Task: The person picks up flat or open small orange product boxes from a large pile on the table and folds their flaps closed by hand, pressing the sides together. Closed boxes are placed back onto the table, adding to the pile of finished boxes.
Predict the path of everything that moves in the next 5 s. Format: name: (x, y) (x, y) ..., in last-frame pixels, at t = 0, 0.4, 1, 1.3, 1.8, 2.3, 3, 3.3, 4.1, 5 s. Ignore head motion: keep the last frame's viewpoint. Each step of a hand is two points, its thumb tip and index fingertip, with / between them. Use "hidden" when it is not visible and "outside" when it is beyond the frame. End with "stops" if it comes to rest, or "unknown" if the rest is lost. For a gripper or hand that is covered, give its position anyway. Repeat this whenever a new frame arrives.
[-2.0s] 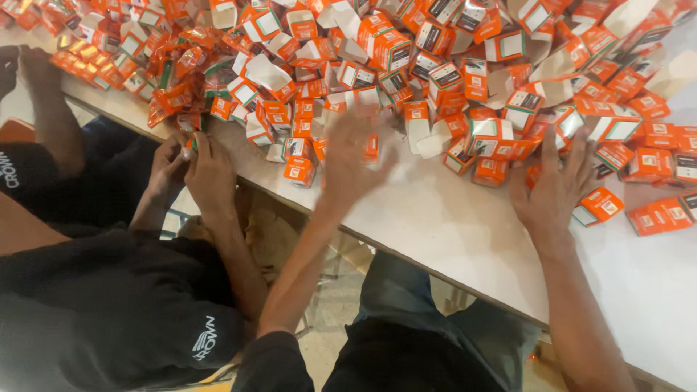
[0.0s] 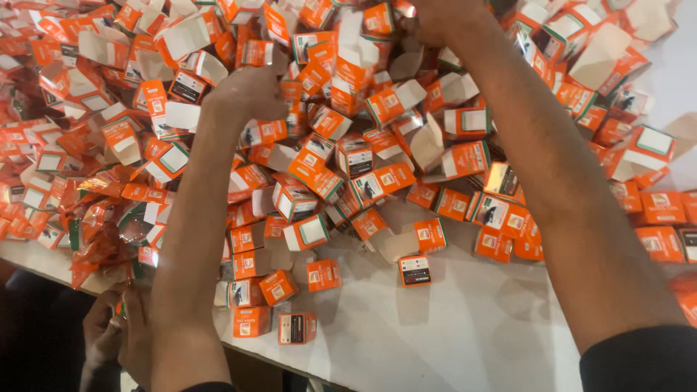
orange and clear plastic packet: hidden hidden hidden hidden hidden hidden (486, 271) (456, 307) stops
bunch of orange plastic packets: hidden hidden hidden hidden hidden hidden (506, 237) (506, 245) (522, 272) (516, 267)
left hand: (280, 108)/(277, 99) (289, 84)/(278, 23) (266, 87)/(257, 69) (258, 92)/(249, 74) (251, 64)/(245, 40) unknown

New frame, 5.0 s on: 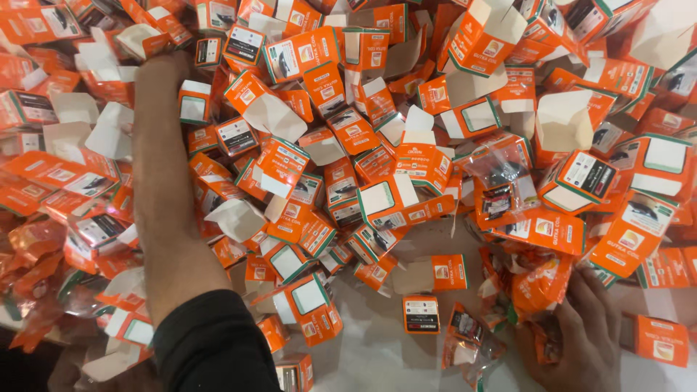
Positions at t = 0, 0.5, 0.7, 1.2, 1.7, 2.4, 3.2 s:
bunch of orange plastic packets: (534, 285) (516, 262) (516, 255) hidden hidden hidden hidden
bunch of orange plastic packets: hidden hidden hidden (517, 258) (479, 242) (501, 257) (486, 243)
right hand: (520, 317)/(552, 286) (510, 304)/(542, 264) (507, 298)/(535, 258) (465, 313)/(577, 269) (457, 279)/(482, 235) (472, 304)/(500, 260) (464, 289)/(488, 246)

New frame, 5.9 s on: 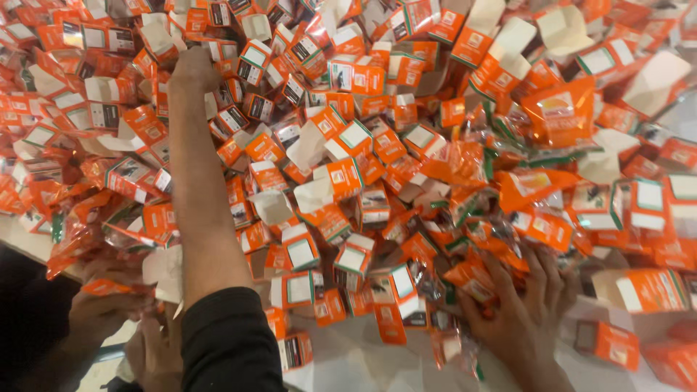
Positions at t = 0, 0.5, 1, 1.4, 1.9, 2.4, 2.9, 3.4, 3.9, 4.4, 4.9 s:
small orange product box: (394, 305) (394, 305) (394, 305) (394, 305) (394, 305) (407, 368) outside (446, 385) outside outside outside
orange and clear plastic packet: (452, 348) (452, 348) (452, 348) (452, 348) (452, 348) (452, 348) (452, 348) (486, 376) outside outside outside
bunch of orange plastic packets: (479, 261) (480, 262) (480, 262) (480, 263) (464, 252) (507, 264) (507, 264) (507, 264) hidden hidden hidden
bunch of orange plastic packets: hidden hidden hidden (194, 43) (516, 125) (555, 224) hidden hidden hidden hidden hidden
left hand: (230, 67)/(219, 64) (217, 78)/(191, 29) (221, 93)/(206, 83) (224, 54)/(205, 37) (487, 152)/(494, 115) (502, 219)/(520, 208) outside/(397, 363) outside/(427, 345) outside outside outside/(457, 367)

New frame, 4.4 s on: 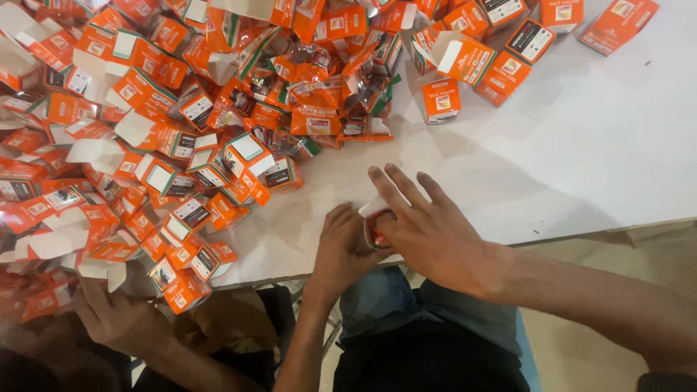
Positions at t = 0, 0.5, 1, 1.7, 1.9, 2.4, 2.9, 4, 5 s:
small orange product box: (377, 229) (381, 208) (381, 202) (394, 215) (389, 213) (381, 221) (534, 103) (557, 75) (557, 75)
small orange product box: (462, 57) (462, 57) (462, 57) (462, 57) (462, 57) (462, 57) (462, 57) (333, 205) (386, 206)
orange and clear plastic packet: (380, 232) (376, 218) hidden hidden hidden hidden hidden hidden hidden
orange and clear plastic packet: (366, 130) (366, 130) (366, 130) (366, 130) (366, 130) (366, 130) (366, 130) (354, 125) (385, 201)
left hand: (392, 251)/(374, 223) (384, 238)/(364, 199) (382, 227)/(371, 199) (382, 237)/(379, 225) (380, 238)/(376, 223) (380, 246)/(375, 238) (376, 231)/(375, 203) (348, 233)/(327, 185) (404, 231)/(369, 161)
right hand: (405, 239)/(398, 223) (380, 239)/(378, 206) (390, 237)/(386, 203) (397, 240)/(386, 213) (394, 235)/(382, 215) (390, 251)/(378, 234) (541, 129)/(549, 97) (371, 149)/(354, 116) (417, 223)/(393, 198)

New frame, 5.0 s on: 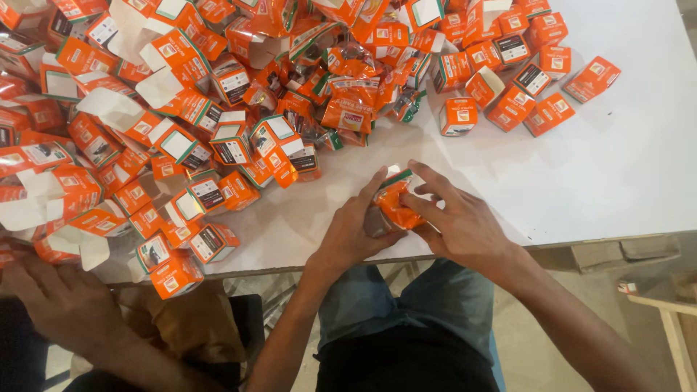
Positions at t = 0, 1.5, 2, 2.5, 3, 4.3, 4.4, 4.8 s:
orange and clear plastic packet: (399, 201) (394, 216) (389, 204) (389, 209) (395, 208) hidden hidden hidden
left hand: (403, 236)/(381, 167) (404, 241)/(389, 173) (397, 242)/(381, 175) (397, 241)/(373, 174) (389, 231)/(378, 202) (380, 225)/(382, 213) (378, 225)/(381, 215) (387, 233)/(388, 222)
right hand: (422, 227)/(405, 200) (419, 221)/(403, 210) (394, 240)/(398, 210) (387, 248)/(389, 208) (398, 236)/(413, 190) (399, 225)/(395, 212) (397, 223)/(396, 210) (413, 248)/(395, 225)

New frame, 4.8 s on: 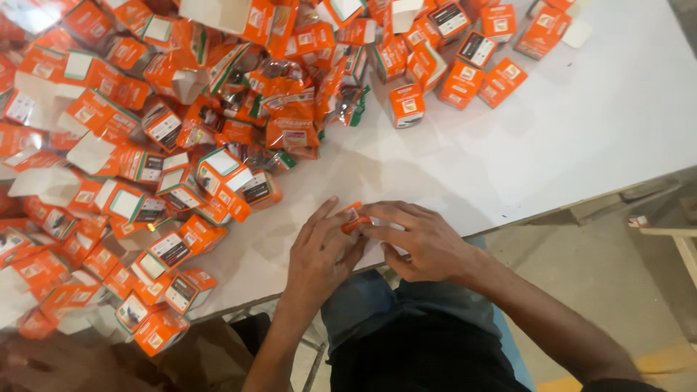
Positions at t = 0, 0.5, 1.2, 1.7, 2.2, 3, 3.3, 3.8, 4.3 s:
small orange product box: (355, 219) (379, 128) (379, 128) (425, 87) (429, 100) stops
small orange product box: outside outside (443, 120) (304, 239) (342, 223) (378, 205) (379, 208) (382, 213) (378, 209)
orange and clear plastic packet: (292, 128) (292, 128) (292, 128) (292, 128) (287, 112) (389, 205) (387, 217) (383, 224) (369, 211)
left hand: (362, 235)/(359, 226) (414, 239)/(426, 211) (390, 248)/(363, 193) (320, 258)/(278, 218) (351, 241)/(320, 210) (388, 229)/(365, 192) (391, 230)/(369, 191) (386, 236)/(369, 193) (393, 230)/(369, 190)
right hand: (390, 246)/(367, 227) (575, 19)/outside (483, 105)/(478, 103) (393, 146)/(369, 131) (308, 145)/(285, 123) (403, 219)/(395, 204) (402, 222)/(393, 205) (395, 243)/(378, 202) (383, 206)/(382, 194)

